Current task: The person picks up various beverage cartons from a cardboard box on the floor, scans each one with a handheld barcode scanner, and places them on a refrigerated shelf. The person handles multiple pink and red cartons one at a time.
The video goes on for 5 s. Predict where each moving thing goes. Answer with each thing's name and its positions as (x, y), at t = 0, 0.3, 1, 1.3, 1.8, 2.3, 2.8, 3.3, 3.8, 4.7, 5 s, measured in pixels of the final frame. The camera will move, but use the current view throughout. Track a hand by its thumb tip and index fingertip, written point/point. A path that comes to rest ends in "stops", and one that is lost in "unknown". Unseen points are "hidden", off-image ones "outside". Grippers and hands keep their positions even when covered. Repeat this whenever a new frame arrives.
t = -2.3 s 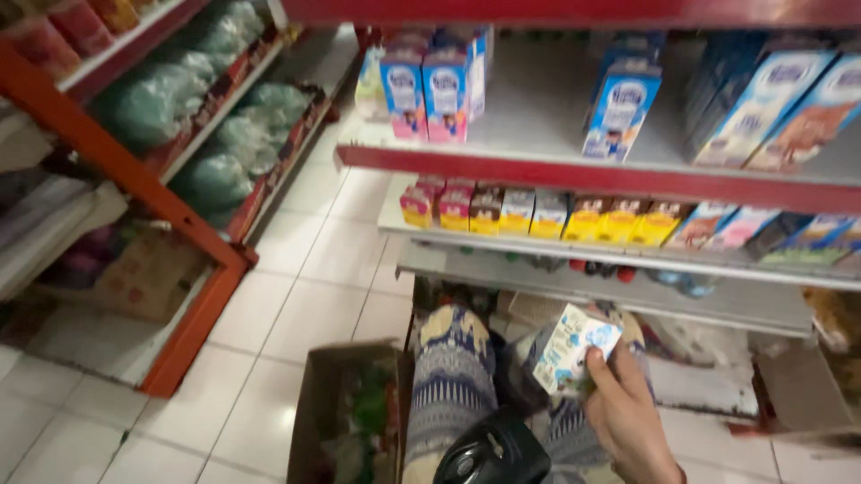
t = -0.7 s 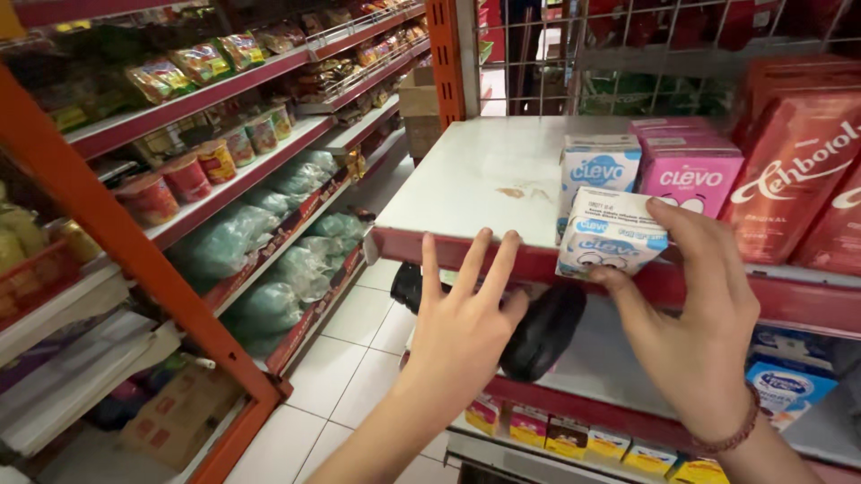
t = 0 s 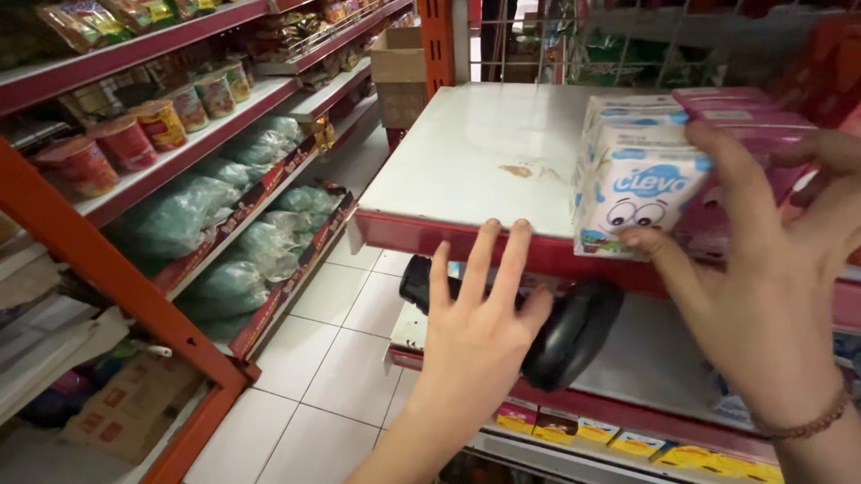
black handheld barcode scanner: (565, 332) (563, 332) (563, 333) (562, 335) (520, 420) outside outside outside outside outside outside
left hand: (532, 311)/(532, 296) (527, 314)/(527, 298) (527, 314)/(526, 300) (521, 321)/(525, 306) (482, 435)/(514, 359) outside outside outside outside outside outside
right hand: (632, 237)/(703, 144) (627, 224)/(703, 139) (617, 231)/(656, 173) (618, 222)/(663, 167) (610, 316)/(639, 265) outside/(444, 464) outside outside outside stops

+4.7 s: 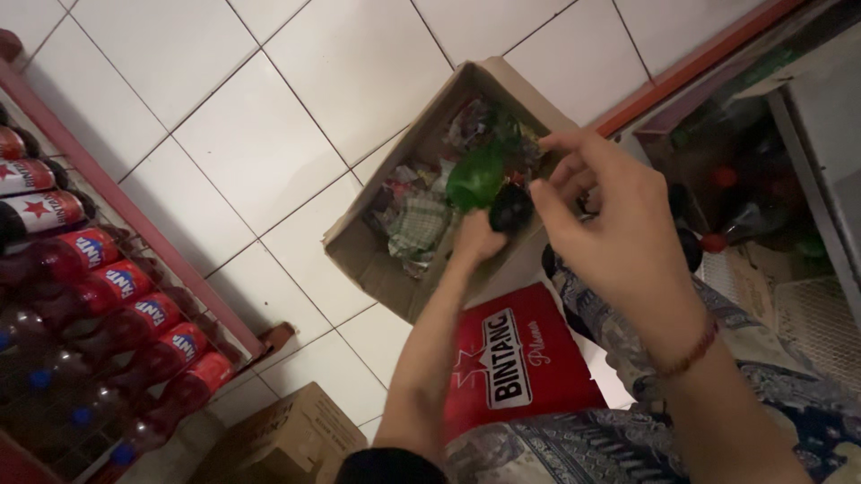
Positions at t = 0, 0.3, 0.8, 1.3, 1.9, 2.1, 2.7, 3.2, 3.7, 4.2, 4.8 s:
black handheld barcode scanner: (510, 210) (508, 207) (511, 207) (509, 196) (498, 189) (503, 188) (484, 194) (475, 360) outside outside outside
red Tehbotol tea carton: hidden hidden hidden hidden hidden hidden (499, 206) (524, 258) outside outside outside
left hand: (508, 232)/(498, 205) (508, 232)/(499, 217) (509, 229)/(506, 219) (515, 221)/(507, 196) (511, 209)/(503, 204) (515, 204)/(513, 188) (496, 209)/(500, 199) (498, 427)/(494, 340) outside outside outside
right hand: (539, 187)/(543, 147) (545, 187)/(552, 143) (536, 197)/(538, 154) (520, 216)/(527, 172) (536, 214)/(545, 172) (536, 214)/(545, 172) (544, 202)/(555, 162) (615, 245)/(598, 211) outside/(739, 483) outside outside

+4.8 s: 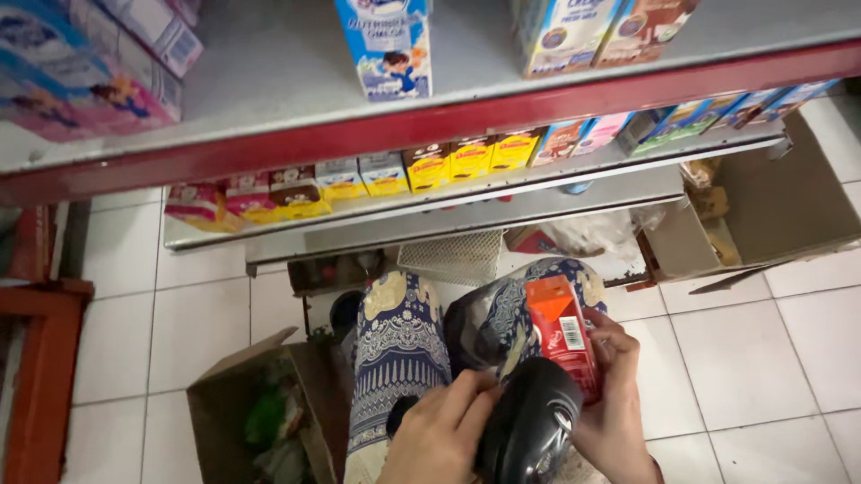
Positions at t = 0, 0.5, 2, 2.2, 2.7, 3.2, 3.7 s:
black handheld barcode scanner: (530, 422) (470, 416) (333, 19) (343, 14) (366, 5) (359, 0) outside
red Tehbotol tea carton: (562, 336) (552, 335) outside outside outside outside outside
left hand: (488, 450)/(494, 388) (445, 382)/(469, 360) (300, 99)/outside (315, 83)/outside (347, 74)/outside (357, 55)/outside (346, 34)/outside
right hand: (538, 390)/(591, 330) (580, 351)/(566, 301) outside outside outside outside outside

